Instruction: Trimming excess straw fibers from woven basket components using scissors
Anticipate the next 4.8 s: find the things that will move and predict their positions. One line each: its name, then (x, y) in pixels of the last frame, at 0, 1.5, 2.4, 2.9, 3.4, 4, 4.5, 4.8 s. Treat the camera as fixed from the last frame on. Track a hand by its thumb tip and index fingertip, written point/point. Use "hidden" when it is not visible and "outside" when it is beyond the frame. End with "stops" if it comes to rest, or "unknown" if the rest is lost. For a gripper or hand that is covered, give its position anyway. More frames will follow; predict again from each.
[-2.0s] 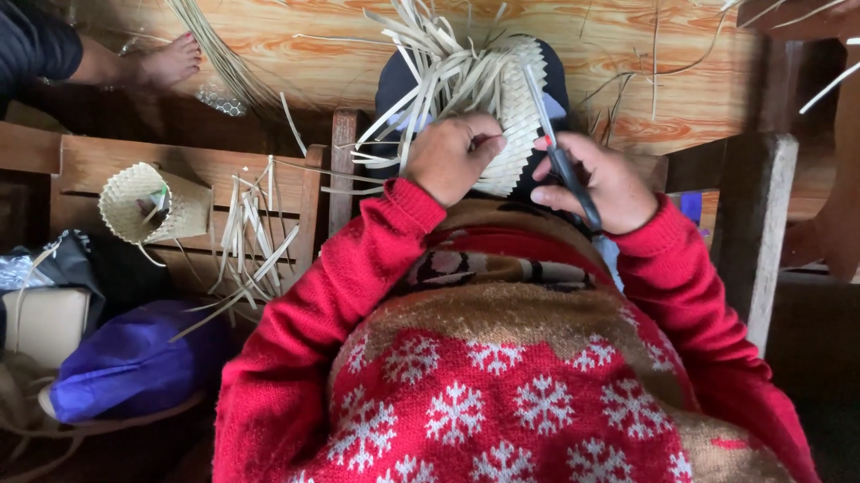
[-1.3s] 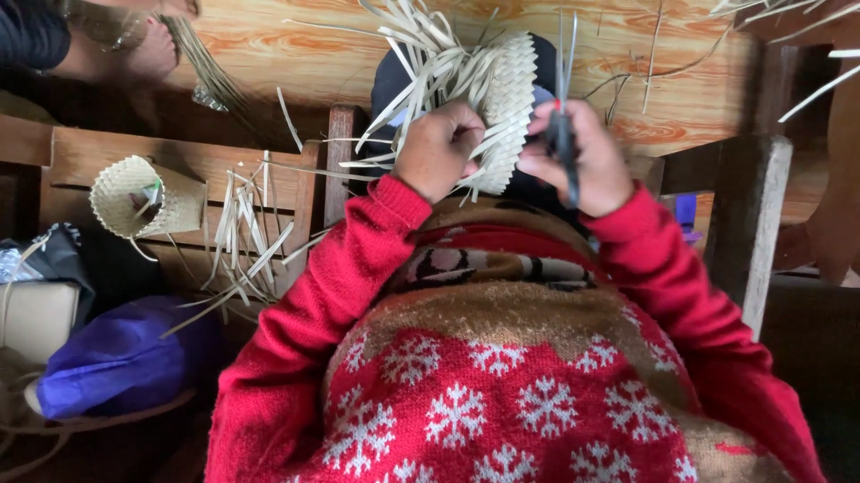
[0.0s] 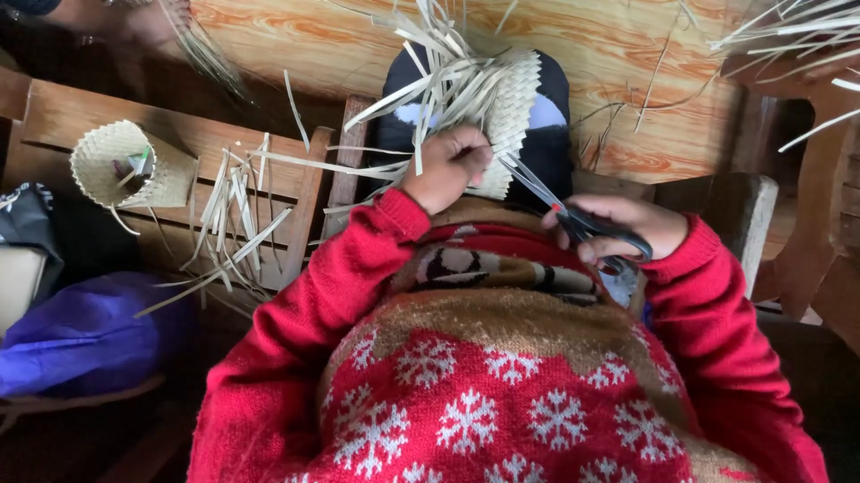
black-handled scissors: (567, 215) (522, 185) (575, 229) (558, 202) (549, 191) (536, 185) (546, 194) (576, 222)
woven straw basket with long loose fibers: (497, 114) (491, 111) (498, 109) (503, 106) (500, 106) (498, 108) (512, 115) (520, 115)
bunch of straw trimmings: hidden hidden (466, 145) (466, 145) (465, 144) (464, 145) (469, 151) (485, 157)
left hand: (486, 151)/(490, 159) (486, 151)/(492, 153) (494, 147)/(496, 138) (495, 149)/(497, 142) (493, 149)/(498, 145) (488, 153)/(493, 152) (486, 154)/(489, 153) (500, 163)/(499, 164)
right hand: (574, 255)/(554, 239) (514, 216)/(508, 215) (598, 266)/(561, 244) (583, 232)/(543, 220) (558, 227)/(535, 219) (528, 221)/(526, 216) (547, 234)/(538, 224) (587, 260)/(566, 246)

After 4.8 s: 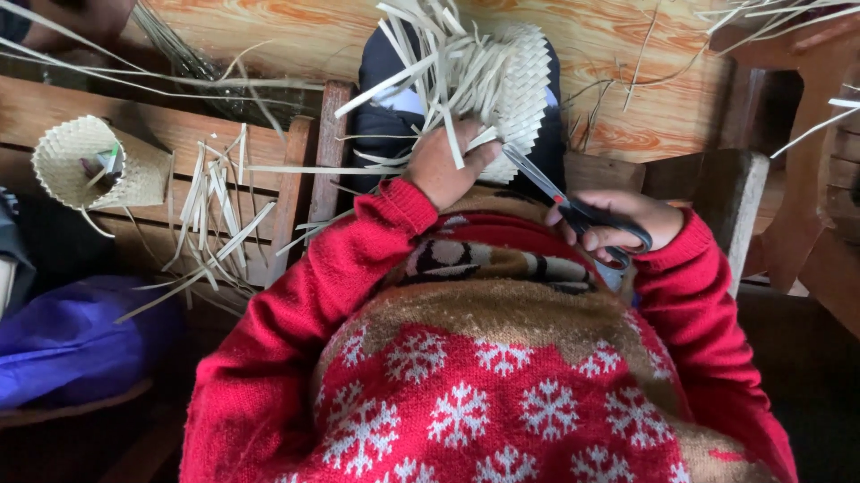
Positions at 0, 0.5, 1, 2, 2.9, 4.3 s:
black-handled scissors: (568, 208) (560, 202) (537, 182) (568, 214) (540, 179) (579, 205)
woven straw basket with long loose fibers: (508, 97) (494, 88) (491, 89) (504, 96) (496, 83) (511, 96)
bunch of straw trimmings: (473, 142) (463, 128) (462, 132) (471, 143) (460, 125) (474, 153)
left hand: (488, 148)/(487, 150) (490, 140)/(484, 141) (494, 139)/(495, 134) (489, 161)/(479, 139) (490, 138)/(487, 134) (495, 173)/(485, 148)
right hand: (580, 246)/(558, 232) (579, 236)/(547, 222) (550, 212)/(523, 203) (578, 253)/(561, 241) (553, 210)/(524, 201) (587, 241)/(565, 227)

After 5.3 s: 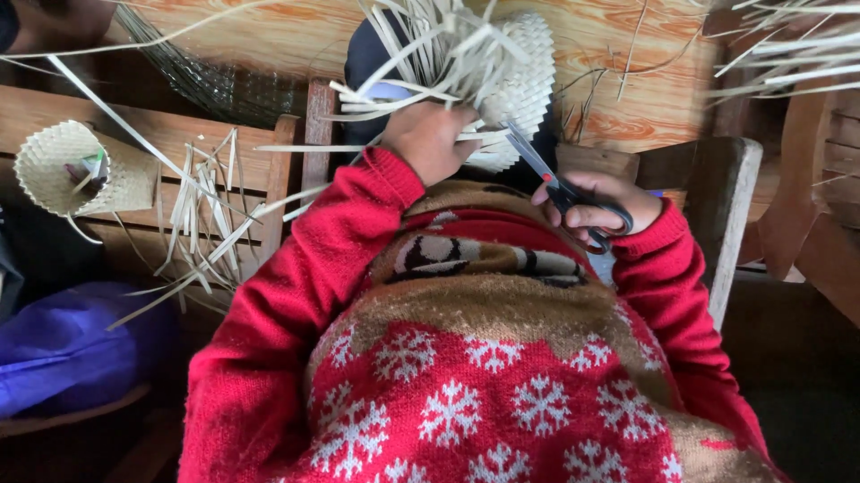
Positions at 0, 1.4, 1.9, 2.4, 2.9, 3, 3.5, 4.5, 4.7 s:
black-handled scissors: (562, 192) (566, 145) (546, 156) (530, 144) (529, 144) (528, 144) (519, 149) (572, 104) (547, 99)
woven straw basket with long loose fibers: (508, 86) (496, 69) (493, 68) (498, 70) (502, 70) (502, 70) (504, 69) (505, 87) (494, 81)
bunch of straw trimmings: (465, 136) (475, 86) (465, 84) (460, 93) (461, 98) (462, 98) (458, 98) (178, 161) (172, 251)
left hand: (473, 148)/(476, 128) (499, 87)/(499, 104) (492, 91)/(494, 102) (497, 105)/(496, 111) (499, 112)/(498, 116) (499, 112)/(498, 116) (494, 105)/(494, 114) (213, 156)/(194, 149) (427, 148)/(452, 151)
right hand: (564, 220)/(545, 212) (548, 189)/(544, 156) (546, 192)/(525, 175) (543, 171)/(515, 163) (553, 169)/(519, 165) (549, 171)/(519, 166) (531, 177)/(507, 174) (529, 144)/(554, 107) (512, 130)/(535, 89)

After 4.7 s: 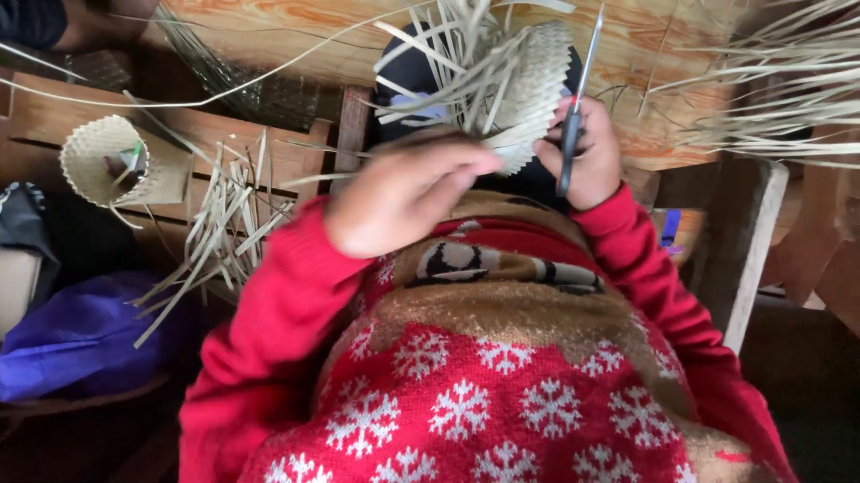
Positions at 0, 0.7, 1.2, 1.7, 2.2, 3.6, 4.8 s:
black-handled scissors: (575, 113) (556, 106) (582, 117) (552, 170) (538, 149) (555, 131) (538, 122)
woven straw basket with long loose fibers: (524, 94) (504, 84) (503, 83) (498, 80) (504, 80) (524, 88) (502, 92)
left hand: (464, 154)/(488, 158) (509, 118)/(496, 105) (495, 114)/(493, 122) (492, 114)/(491, 123) (497, 119)/(498, 123) (506, 149)/(502, 131) (504, 133)/(504, 136)
right hand: (539, 142)/(564, 103) (526, 138)/(543, 100) (545, 173)/(566, 116) (556, 211)/(529, 181) (545, 177)/(524, 175) (529, 148)/(545, 124) (521, 154)/(534, 113)

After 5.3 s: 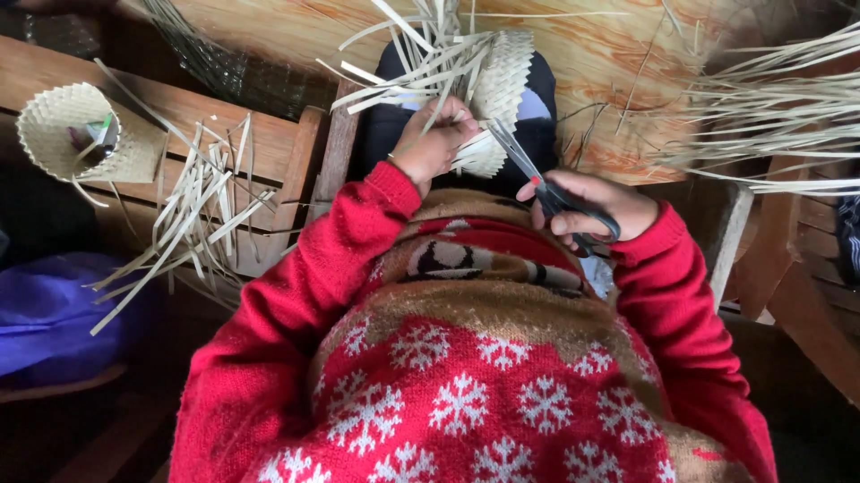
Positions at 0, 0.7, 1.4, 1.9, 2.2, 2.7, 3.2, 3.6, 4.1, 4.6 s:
black-handled scissors: (544, 189) (517, 171) (508, 165) (605, 195) (571, 127) (538, 114) (540, 132) (525, 125) (547, 192) (526, 182)
woven straw basket with long loose fibers: (489, 97) (491, 99) (492, 97) (507, 113) (511, 104) (502, 91) (502, 97) (490, 95) (486, 95) (481, 94)
left hand: (475, 125)/(473, 127) (473, 133)/(473, 137) (473, 131)/(474, 138) (210, 99)/(195, 83) (171, 177)/(142, 162) (445, 131)/(476, 125) (495, 120)/(480, 142) (489, 136)/(489, 140) (477, 127)/(485, 128) (469, 125)/(477, 128)
right hand: (547, 228)/(527, 209) (531, 193)/(502, 187) (511, 189)/(493, 185) (587, 222)/(586, 193) (533, 161)/(567, 120) (510, 147)/(540, 108) (514, 158)/(540, 124) (495, 158)/(521, 114) (555, 231)/(527, 204) (541, 215)/(511, 205)

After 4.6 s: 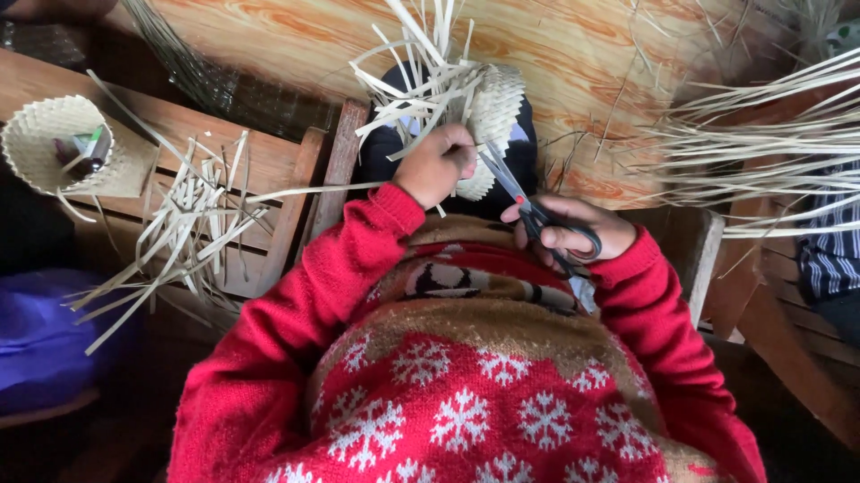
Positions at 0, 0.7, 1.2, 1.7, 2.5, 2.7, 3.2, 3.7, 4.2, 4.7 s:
black-handled scissors: (527, 208) (505, 190) (560, 234) (547, 165) (525, 155) (543, 200) (526, 210) (505, 191) (500, 185) (561, 225)
woven straw basket with long loose fibers: (481, 123) (489, 123) (503, 134) (498, 137) (480, 128) (478, 124) (474, 125) (478, 127) (477, 128) (495, 131)
left hand: (469, 152)/(476, 155) (473, 155)/(478, 155) (483, 162)/(489, 149) (579, 114)/(590, 113) (477, 153)/(476, 151) (470, 153)/(469, 146) (473, 149)/(470, 143) (465, 152)/(470, 161) (469, 157)/(477, 165) (473, 160)/(470, 153)
right hand: (543, 239)/(511, 229) (509, 215)/(492, 210) (553, 266)/(545, 250) (515, 180)/(539, 150) (501, 190)/(521, 147) (533, 241)/(521, 203) (535, 239)/(508, 223) (519, 214)/(491, 202) (505, 210)/(487, 203) (558, 265)/(548, 248)

